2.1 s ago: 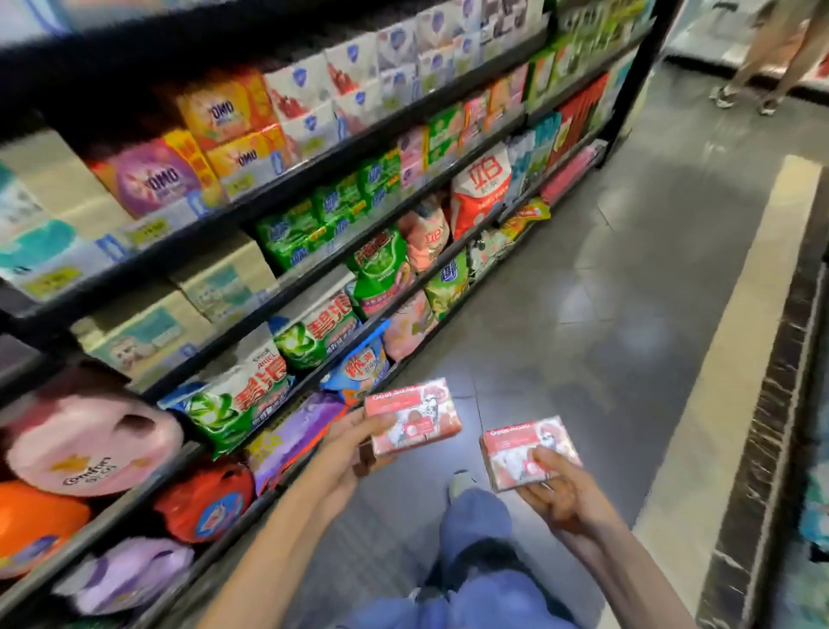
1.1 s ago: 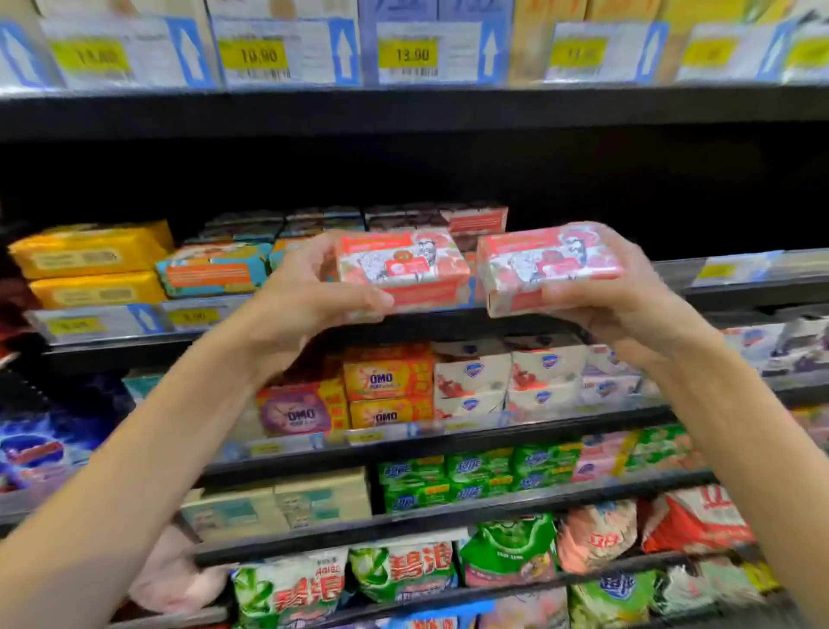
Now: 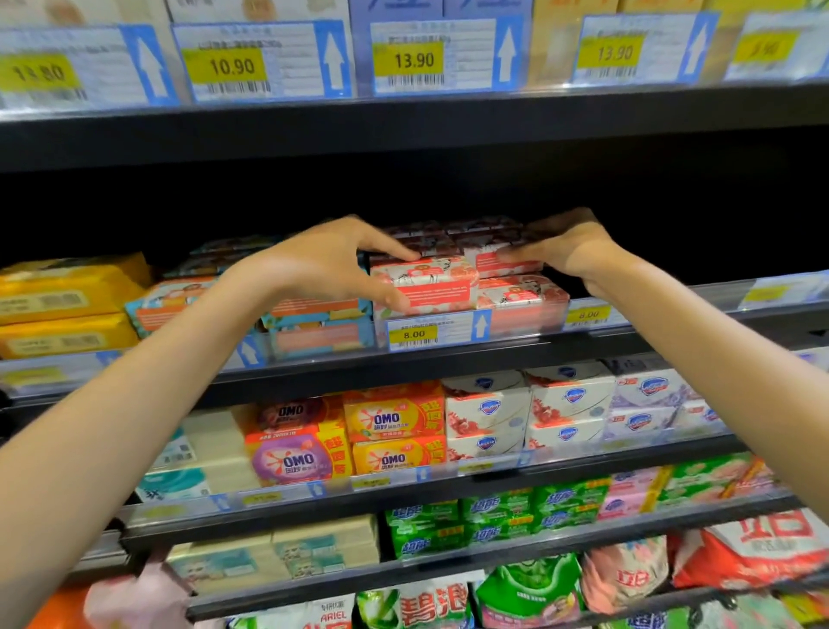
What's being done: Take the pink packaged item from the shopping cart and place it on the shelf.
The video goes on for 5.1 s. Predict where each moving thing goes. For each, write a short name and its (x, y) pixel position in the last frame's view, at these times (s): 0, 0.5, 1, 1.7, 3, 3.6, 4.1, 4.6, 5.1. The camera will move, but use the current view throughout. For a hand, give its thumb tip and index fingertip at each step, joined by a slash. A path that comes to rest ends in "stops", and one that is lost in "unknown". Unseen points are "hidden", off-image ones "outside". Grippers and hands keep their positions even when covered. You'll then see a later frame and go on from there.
left hand: (419, 304)/(427, 253) (425, 328)/(408, 257) outside unknown
right hand: (494, 253)/(525, 228) (500, 298)/(519, 249) outside unknown

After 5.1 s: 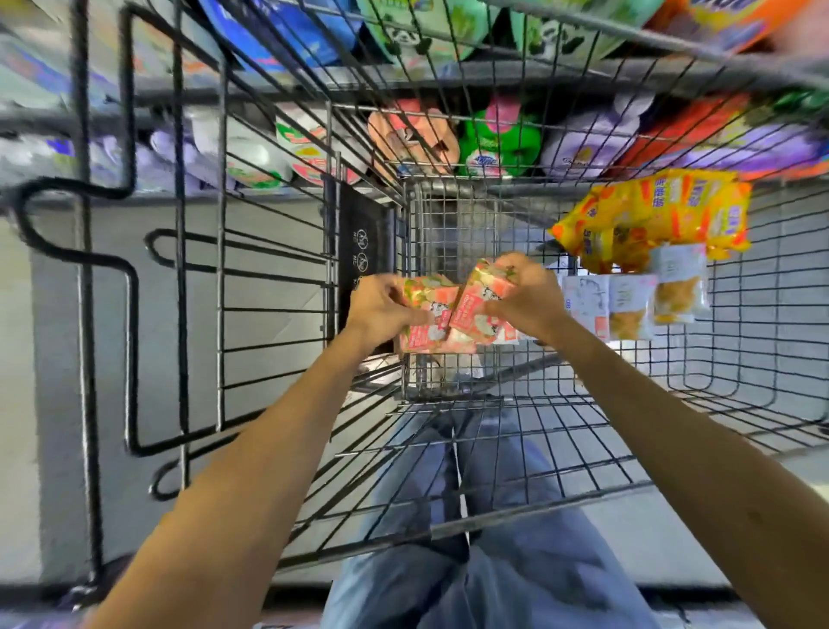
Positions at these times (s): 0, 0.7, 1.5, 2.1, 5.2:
pink soap box with green trim: (426, 314) (731, 510) outside outside hidden
pink soap box with green trim: (483, 302) outside outside outside hidden
left hand: (431, 327)/(417, 304) (732, 465)/(727, 459) outside outside unknown
right hand: (472, 306)/(490, 270) outside outside outside unknown

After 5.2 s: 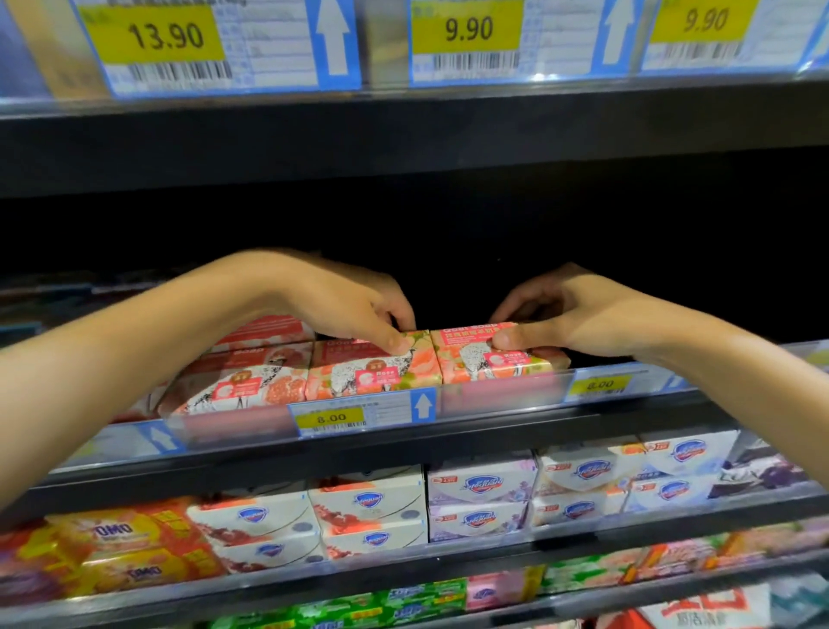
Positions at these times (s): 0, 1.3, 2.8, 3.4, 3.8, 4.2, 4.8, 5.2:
left hand: (414, 337)/(419, 333) outside unknown
right hand: (485, 340)/(484, 329) outside unknown

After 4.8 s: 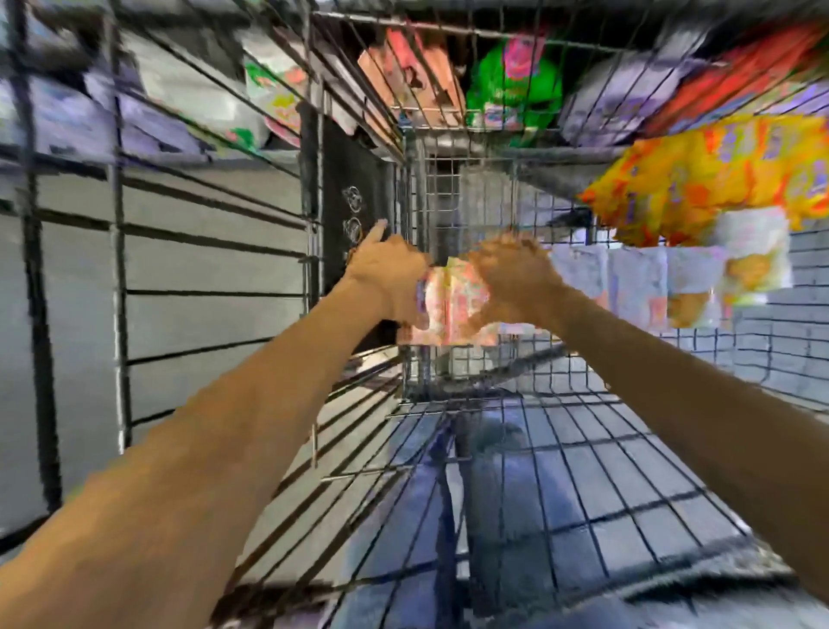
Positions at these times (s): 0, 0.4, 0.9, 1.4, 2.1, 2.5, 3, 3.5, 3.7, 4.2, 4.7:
pink soap box with green trim: (429, 301) (422, 301) (425, 261) (483, 265) (709, 512) outside outside outside outside outside outside
pink soap box with green trim: (466, 298) (471, 292) (482, 239) (640, 228) outside outside outside outside outside outside outside
left hand: (431, 318)/(425, 268) (434, 317)/(414, 269) (440, 272)/(420, 223) (497, 236)/(499, 228) (786, 495)/(758, 476) outside outside outside outside outside outside
right hand: (464, 333)/(469, 255) (457, 318)/(467, 254) (465, 253)/(475, 206) (634, 201)/(666, 172) outside outside outside outside outside outside outside

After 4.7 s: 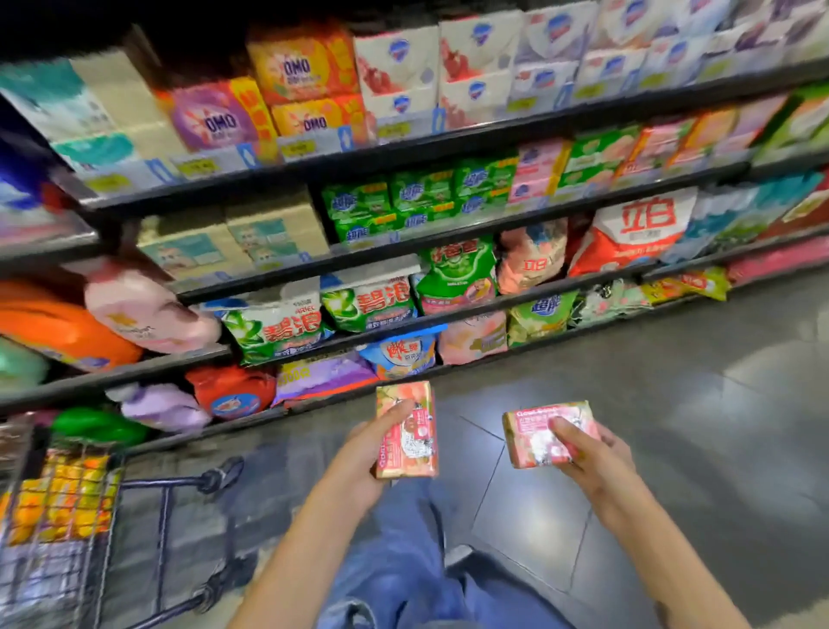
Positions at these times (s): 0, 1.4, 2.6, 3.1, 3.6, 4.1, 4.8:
pink soap box with green trim: (405, 429) outside outside outside outside outside hidden
pink soap box with green trim: (552, 434) outside outside outside outside outside hidden
left hand: (418, 410)/(420, 413) outside outside outside outside outside (508, 330)/(469, 317)
right hand: (550, 426)/(549, 419) outside outside outside outside outside (535, 327)/(521, 300)

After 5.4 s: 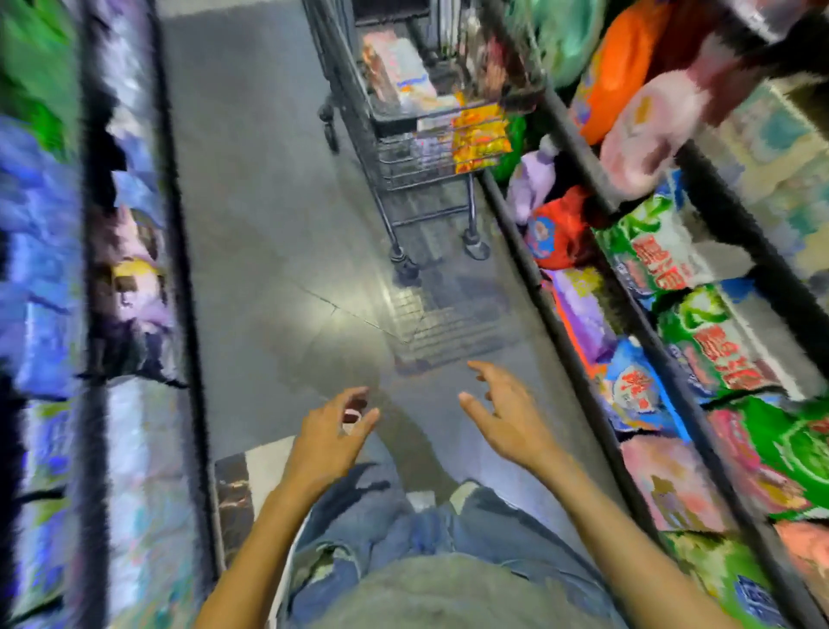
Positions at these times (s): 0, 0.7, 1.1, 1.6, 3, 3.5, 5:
pink soap box with green trim: (377, 42) (377, 42) (377, 42) (377, 42) (377, 42) (383, 45) outside
pink soap box with green trim: (382, 53) (382, 53) (382, 53) (382, 53) (382, 53) (390, 55) outside
left hand: (378, 413)/(371, 394) (186, 210)/(192, 210) (128, 107)/(133, 109) outside (386, 24)/(402, 31) (386, 43)/(402, 48) outside
right hand: (458, 392)/(466, 365) (262, 217)/(276, 202) (211, 97)/(223, 91) outside (393, 20)/(413, 37) (388, 46)/(406, 57) outside

